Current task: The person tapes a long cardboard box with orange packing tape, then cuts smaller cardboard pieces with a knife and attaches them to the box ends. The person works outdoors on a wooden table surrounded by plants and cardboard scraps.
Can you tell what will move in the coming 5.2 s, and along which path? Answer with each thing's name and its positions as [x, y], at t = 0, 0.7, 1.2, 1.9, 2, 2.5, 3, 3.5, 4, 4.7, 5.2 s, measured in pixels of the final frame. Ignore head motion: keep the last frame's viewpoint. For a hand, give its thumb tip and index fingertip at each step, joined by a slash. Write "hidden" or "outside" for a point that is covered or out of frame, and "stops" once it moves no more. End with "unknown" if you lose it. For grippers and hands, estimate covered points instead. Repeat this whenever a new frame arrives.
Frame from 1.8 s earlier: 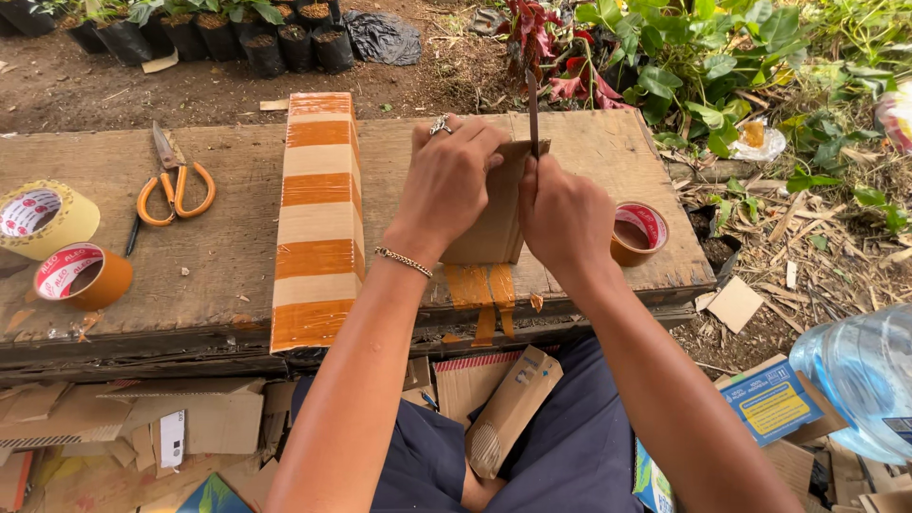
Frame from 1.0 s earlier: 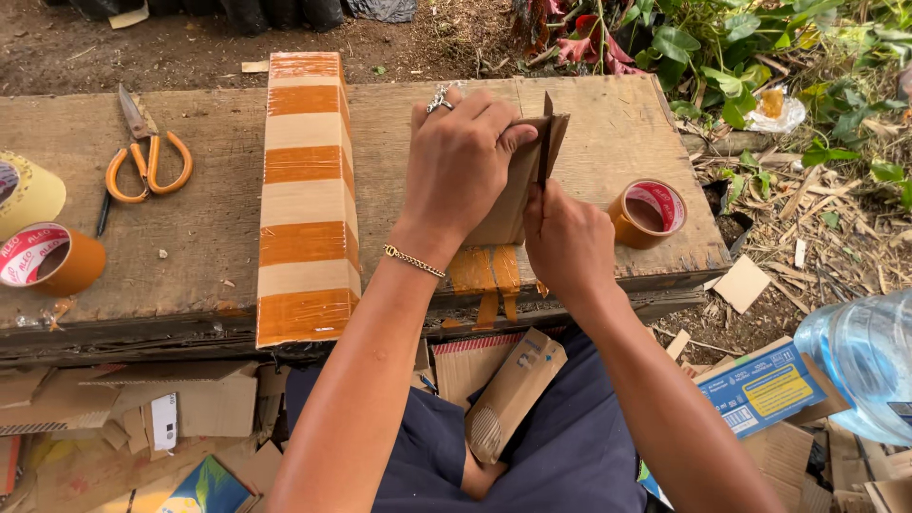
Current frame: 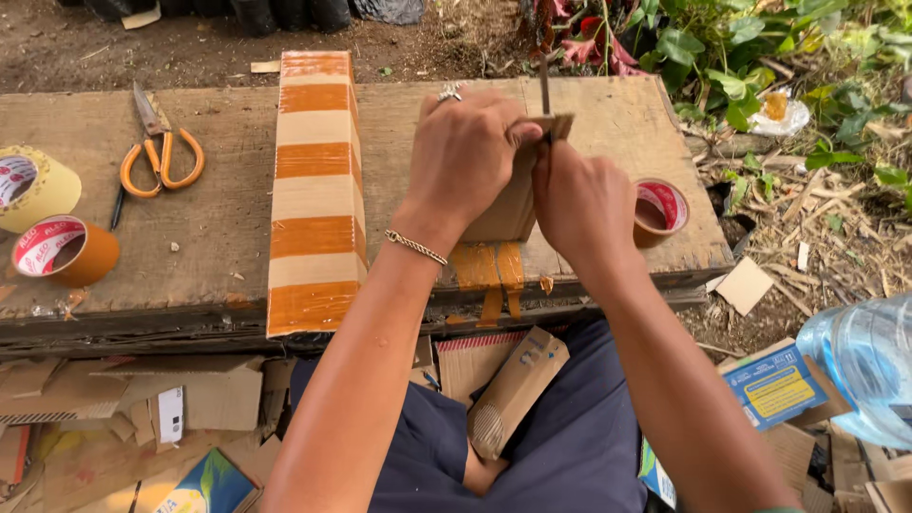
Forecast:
flat metal knife blade: [546, 100] [545, 203] [545, 197] [544, 184] [544, 182] [539, 190] [534, 218] [531, 219] [534, 203] [530, 214] [522, 229]
left hand: [540, 129]/[521, 136] [569, 127]/[552, 131] [569, 129]/[556, 126] [572, 116]/[557, 116] [574, 120]/[555, 121] [549, 141]/[541, 132] [554, 139]/[548, 115] [549, 136]/[540, 122] [552, 136]/[543, 116] [555, 140]/[540, 115] [553, 137]/[536, 114]
right hand: [544, 160]/[563, 179] [539, 219]/[550, 247] [536, 174]/[548, 193] [541, 180]/[555, 205] [532, 193]/[547, 216] [528, 200]/[544, 222] [526, 244]/[541, 264] [522, 235]/[538, 251] [520, 222]/[537, 242] [521, 226]/[537, 252] [522, 239]/[536, 258]

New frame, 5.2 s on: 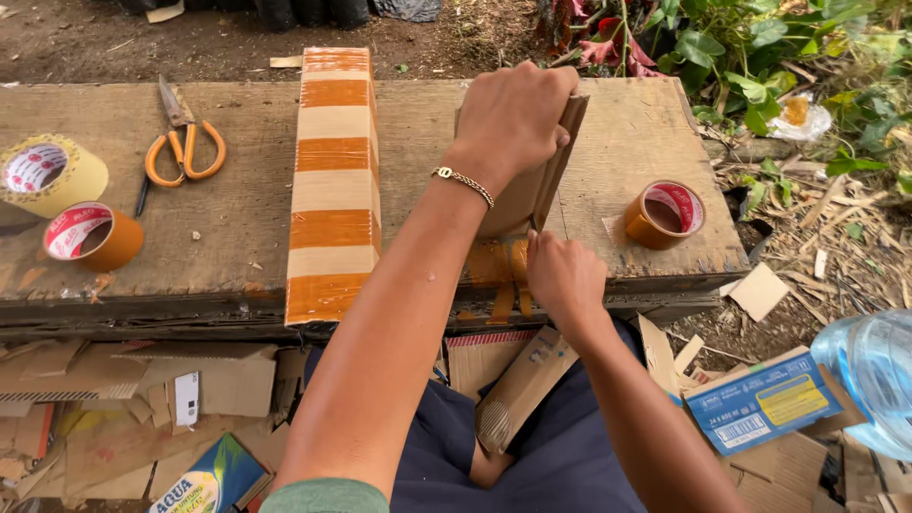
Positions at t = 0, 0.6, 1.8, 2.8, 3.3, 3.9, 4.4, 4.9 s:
flat metal knife blade: [533, 225] [533, 262] [597, 186] [542, 171] [540, 161] [538, 223] [547, 221] [532, 185]
rectangular brown cardboard piece: [516, 172] [517, 170] [523, 219] [546, 215] stops
left hand: [567, 134]/[551, 110] [567, 128]/[549, 108] [455, 210]/[447, 196] [525, 211]/[527, 188] [526, 202]/[530, 203] stops
right hand: [532, 235]/[546, 255] [537, 273]/[556, 293] [575, 222]/[574, 241] [538, 217]/[554, 229] [539, 209]/[553, 218] [532, 262]/[547, 271] [553, 250]/[567, 275] [537, 222]/[549, 237]

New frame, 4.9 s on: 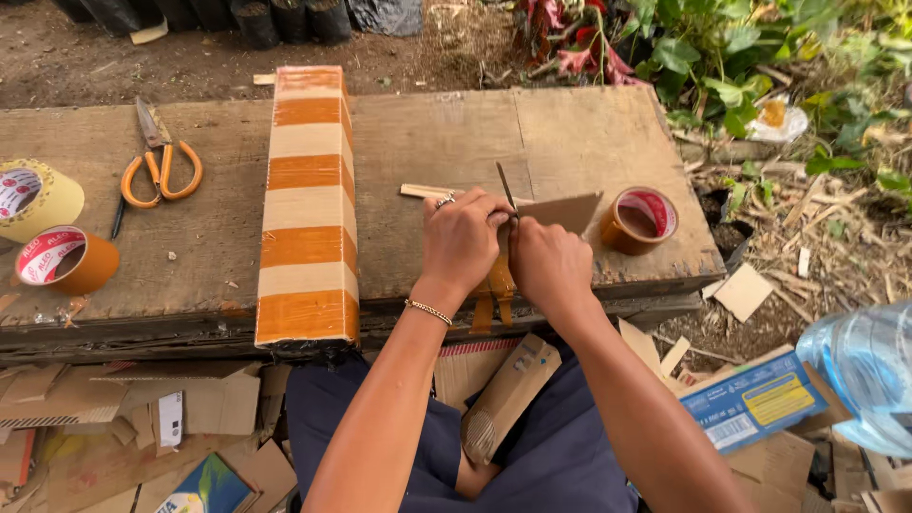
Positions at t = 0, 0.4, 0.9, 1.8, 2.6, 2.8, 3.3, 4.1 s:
flat metal knife blade: [507, 192] [510, 181] [516, 260] [515, 246] [515, 261] [515, 263] [514, 268] [538, 317]
rectangular brown cardboard piece: [524, 221] [519, 217] [519, 229] [515, 230] [519, 238] [521, 237] [523, 236] [512, 244]
left hand: [498, 207]/[504, 209] [506, 208]/[502, 209] [515, 213]/[517, 204] [524, 233]/[515, 221] [525, 241]/[513, 231] [517, 237]/[516, 227] [518, 235]/[516, 217] [514, 245]/[502, 220]
right hand: [514, 229]/[526, 243] [509, 234]/[520, 242] [510, 275]/[525, 292] [508, 262]/[521, 263] [518, 268]/[532, 291] [514, 262]/[520, 272] [516, 279]/[532, 302] [541, 335]/[565, 370]

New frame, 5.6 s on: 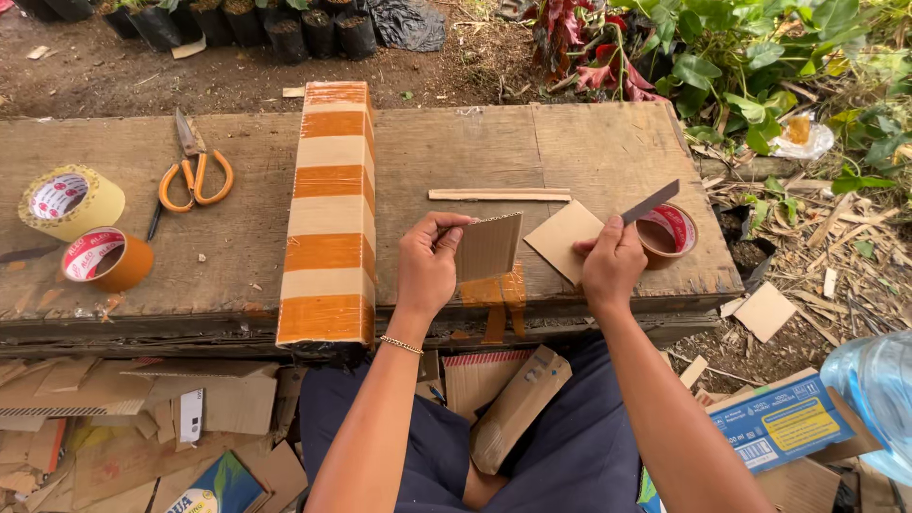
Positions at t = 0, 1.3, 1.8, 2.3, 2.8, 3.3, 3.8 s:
flat metal knife blade: [648, 205] [504, 178] [513, 219] [507, 226] [513, 238] [518, 249] [512, 216]
square tan cardboard piece: [570, 241] [581, 262] stops
left hand: [458, 226]/[470, 223] [470, 228]/[487, 224] [478, 230]/[492, 224] [493, 233]/[499, 230] [501, 237]/[504, 231] [501, 229]/[502, 223] [500, 229]/[502, 224]
right hand: [615, 216]/[596, 232] [505, 223]/[519, 235] [511, 261]/[525, 271] [509, 267]/[523, 281] [508, 282]/[521, 290] [520, 284]/[537, 307] [509, 259]/[522, 266]

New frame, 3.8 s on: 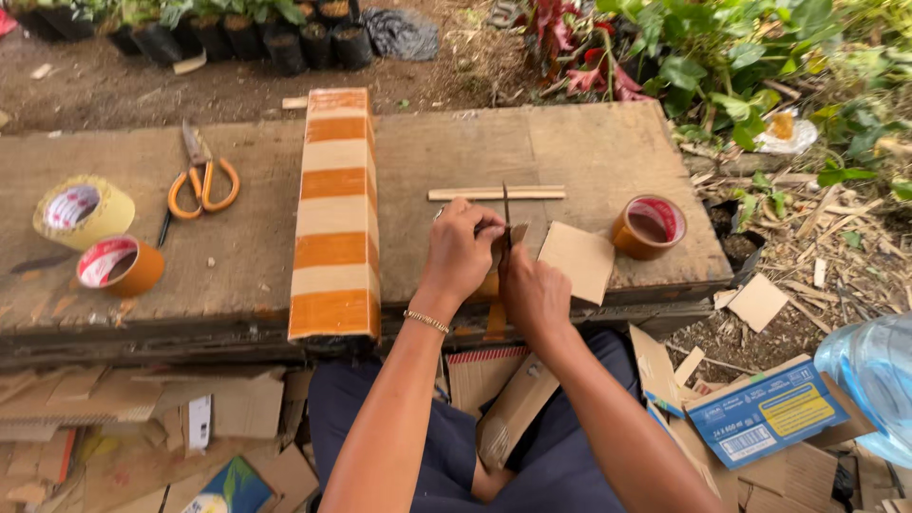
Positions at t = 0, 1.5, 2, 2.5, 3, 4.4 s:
flat metal knife blade: [506, 219] [509, 249] [504, 248] [507, 255] [505, 264] [504, 273]
left hand: [495, 230]/[497, 225] [518, 231]/[507, 232] [514, 228]/[502, 223] [514, 228]/[503, 224] [514, 238]/[503, 218] [508, 247]/[502, 230]
right hand: [505, 260]/[518, 267] [515, 270]/[532, 292] [504, 263]/[515, 272] [508, 274]/[521, 292] [505, 286]/[514, 285] [501, 280]/[513, 293]

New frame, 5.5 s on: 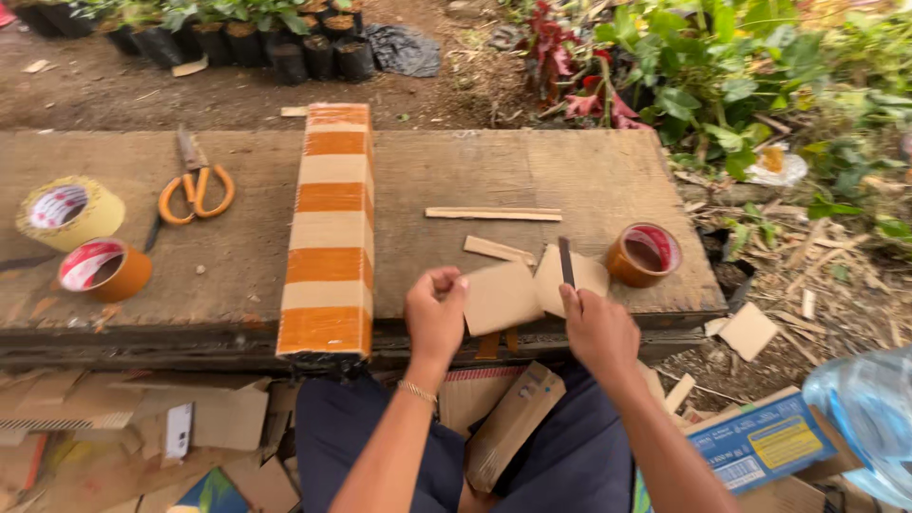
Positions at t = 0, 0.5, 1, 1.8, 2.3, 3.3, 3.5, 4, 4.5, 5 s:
long cardboard box with orange tape stripes: [329, 229] [329, 229] [329, 229] [194, 375] [499, 447] [490, 426] [491, 418] [479, 402] [476, 391] [464, 384]
flat metal knife blade: [566, 265] [535, 271] stops
rectangular brown cardboard piece: [500, 296] [445, 405] [437, 375] [573, 357] [582, 384] [514, 399] [525, 395] [512, 407] [508, 395] [496, 387]
left hand: [462, 281]/[457, 273] [409, 379]/[406, 368] [408, 378]/[285, 375] [302, 418]/[154, 406] [451, 482]/[407, 401] [504, 487]/[448, 362] [497, 491]/[450, 364] [477, 483]/[452, 355] [472, 468]/[448, 348] [451, 454]/[458, 377]
right hand: [570, 285]/[581, 308] [439, 427]/[449, 337] [446, 360]/[424, 335] [580, 369]/[579, 339] [597, 390]/[612, 347] [546, 415]/[513, 394] [528, 446]/[517, 398] [477, 469]/[474, 411] [481, 452]/[466, 399] [468, 443]/[453, 386]

